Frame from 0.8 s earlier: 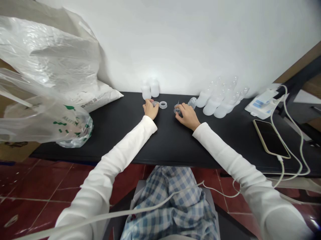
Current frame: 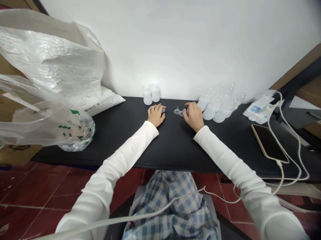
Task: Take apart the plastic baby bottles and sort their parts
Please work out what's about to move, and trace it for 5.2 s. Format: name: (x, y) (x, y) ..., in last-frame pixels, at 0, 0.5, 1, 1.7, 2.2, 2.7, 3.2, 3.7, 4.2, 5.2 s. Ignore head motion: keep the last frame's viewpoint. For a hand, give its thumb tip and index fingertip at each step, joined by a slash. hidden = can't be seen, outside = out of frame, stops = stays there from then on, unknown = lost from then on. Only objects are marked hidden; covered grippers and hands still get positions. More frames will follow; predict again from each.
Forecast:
frosted baby bottle body: (203, 103) (203, 103) (206, 98) (174, 111) (172, 111) (169, 110) (167, 108) (159, 101) (144, 96) (144, 97)
white plastic screw ring: (209, 95) hidden hidden (187, 111) (186, 112) (181, 113) (179, 111) (178, 109) (178, 110) (173, 115)
clear silicone nipple: hidden hidden hidden hidden hidden (186, 114) (184, 113) (183, 111) (182, 112) (178, 115)
clear dome bottle cap: (212, 89) hidden hidden (191, 111) (190, 112) (187, 114) (185, 113) (184, 111) (183, 113) (179, 115)
left hand: (164, 114)/(166, 108) (164, 114)/(165, 108) (165, 114)/(164, 104) (175, 117)/(169, 101) (174, 117)/(166, 107) (160, 101)/(161, 113) (158, 98)/(160, 113) (146, 95)/(155, 102) (150, 103)/(139, 96) (147, 106)/(142, 100)
right hand: (186, 109)/(185, 105) (203, 98)/(207, 88) (201, 96)/(205, 86) (193, 104)/(191, 110) (193, 105)/(191, 112) (179, 114)/(182, 113) (180, 116)/(182, 109) (179, 113)/(180, 108) (178, 115)/(177, 110) (173, 118)/(175, 110)

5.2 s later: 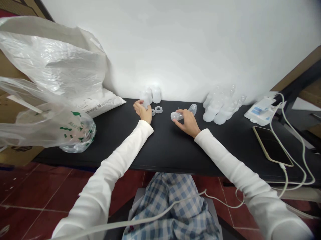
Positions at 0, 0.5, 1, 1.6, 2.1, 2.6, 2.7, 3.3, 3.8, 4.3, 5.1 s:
white plastic screw ring: (174, 117) (179, 116) (178, 115) (174, 117) (170, 117) (167, 121) (167, 121) (168, 120) (169, 118) (170, 117) (174, 119)
clear silicone nipple: (179, 117) hidden hidden hidden (175, 117) (172, 118) (172, 118) (169, 119) (170, 117) (173, 116) (177, 119)
clear dome bottle cap: (180, 117) (183, 116) (182, 116) (178, 117) (175, 117) (171, 121) (171, 121) (197, 102) (195, 106) stops
left hand: (147, 107)/(142, 102) (179, 121)/(175, 114) (178, 115)/(175, 119) (176, 109)/(171, 117) (172, 110)/(168, 117) (173, 111)/(168, 118) (174, 112)/(168, 118) (170, 112)/(167, 119) (169, 108)/(167, 117) (172, 111)/(169, 116) (178, 114)/(175, 117)
right hand: (173, 119)/(175, 112) (183, 110)/(184, 117) (182, 110)/(182, 118) (175, 117)/(179, 116) (173, 121)/(171, 118) (175, 125)/(167, 127) (174, 126)/(167, 130) (195, 106)/(195, 96) (193, 106)/(194, 100) (187, 111)/(185, 105) (177, 121)/(180, 121)

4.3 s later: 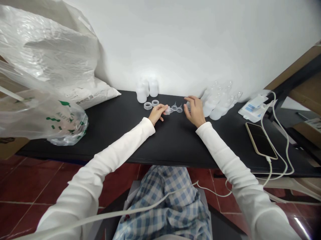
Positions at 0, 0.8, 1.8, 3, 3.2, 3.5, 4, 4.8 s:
white plastic screw ring: (167, 111) (171, 113) (165, 110) (160, 107) stops
clear silicone nipple: (171, 110) (174, 114) (181, 113) stops
frosted baby bottle body: (209, 107) (209, 107) (209, 107) (204, 106) (207, 99) (182, 109) (171, 112) (164, 109)
white screw ring with nipple: hidden (217, 96) (217, 96) (219, 95) (220, 95) (196, 108) (183, 112) (176, 109)
clear dome bottle cap: hidden (220, 90) (220, 90) (225, 92) (226, 93) (202, 108) (193, 109) (181, 111)
left hand: (169, 105)/(166, 110) (175, 108)/(172, 112) (165, 113)/(163, 111) (160, 111)/(160, 103) (160, 111)/(159, 102) (175, 114)/(175, 99) (168, 107)/(166, 108) (159, 101)/(160, 106)
right hand: (184, 106)/(183, 99) (174, 116)/(177, 115) (182, 114)/(180, 112) (209, 92)/(217, 86) (212, 93)/(218, 87) (195, 104)/(199, 101) (185, 104)/(184, 113) (175, 116)/(174, 109)

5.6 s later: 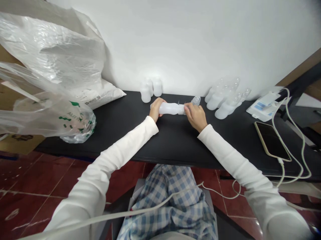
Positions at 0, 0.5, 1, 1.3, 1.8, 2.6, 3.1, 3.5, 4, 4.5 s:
frosted baby bottle body: (169, 109) (168, 108) (167, 106) (150, 91) (146, 84) (147, 91) (149, 92) stops
white screw ring with nipple: (181, 109) (182, 108) (184, 107) (187, 105) (184, 107) (182, 108) (180, 109) (177, 109) stops
clear dome bottle cap: (186, 109) (187, 109) (190, 109) (193, 108) (190, 110) (187, 111) (185, 112) (183, 111) stops
left hand: (163, 97)/(165, 105) (162, 97)/(165, 104) (159, 93)/(163, 101) (139, 87)/(143, 88) (145, 89)/(141, 91) (151, 102)/(141, 98) (150, 102)/(147, 100) (155, 99)/(158, 98) (179, 111)/(175, 115) (177, 108)/(174, 112)
right hand: (184, 107)/(184, 106) (187, 110)/(183, 112) (189, 110)/(186, 114) (189, 109)/(190, 108) (184, 111)/(186, 108) (182, 113)/(184, 108) (181, 113)/(183, 109) (178, 114)/(180, 108) (179, 110)/(182, 111) (179, 110)/(182, 112)

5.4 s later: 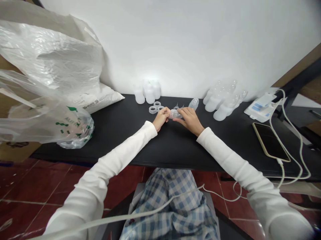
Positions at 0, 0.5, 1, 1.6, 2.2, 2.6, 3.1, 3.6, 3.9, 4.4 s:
white screw ring with nipple: (171, 114) (171, 116) (173, 113) (178, 111) (173, 113) (172, 115) (179, 114) (172, 115) (171, 115) (178, 114)
clear dome bottle cap: (177, 114) (178, 116) (179, 114) (184, 111) (179, 113) (177, 115) (183, 114) (178, 115) (177, 116) (182, 115)
left hand: (172, 112)/(167, 115) (173, 109)/(169, 115) (173, 108)/(168, 114) (177, 113)/(175, 114) (173, 114)/(169, 115) (172, 109)/(167, 114) (180, 116)/(175, 118) (172, 113)/(168, 116) (171, 110)/(167, 115) (179, 115)/(174, 116)
right hand: (173, 120)/(175, 113) (175, 121)/(174, 114) (174, 119)/(175, 110) (182, 112)/(180, 109) (174, 118)/(175, 110) (176, 119)/(171, 113) (183, 109)/(185, 120) (173, 120)/(176, 114) (175, 120)/(174, 112) (180, 111)/(185, 119)

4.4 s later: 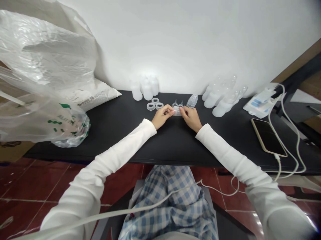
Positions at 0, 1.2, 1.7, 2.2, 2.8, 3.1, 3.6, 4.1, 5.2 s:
white screw ring with nipple: (177, 111) (176, 110) (176, 109) (177, 110) (178, 108) (176, 107) (173, 110) (173, 108) (167, 108)
clear dome bottle cap: (181, 111) (181, 110) (182, 109) (182, 110) (184, 109) (181, 109) (178, 112) (179, 109) (178, 104)
left hand: (177, 112)/(173, 113) (176, 109)/(174, 102) (176, 110)/(177, 104) (175, 108)/(175, 106) (176, 111)/(176, 113) (175, 108)/(171, 112) (172, 105)/(168, 111) (173, 106)/(168, 111) (166, 102)/(164, 108)
right hand: (179, 107)/(184, 116) (181, 108)/(179, 112) (179, 109)/(179, 111) (181, 107)/(181, 112) (180, 107)/(183, 114) (178, 109)/(178, 111) (177, 114)/(173, 110) (174, 113)/(174, 105) (180, 109)/(178, 102)

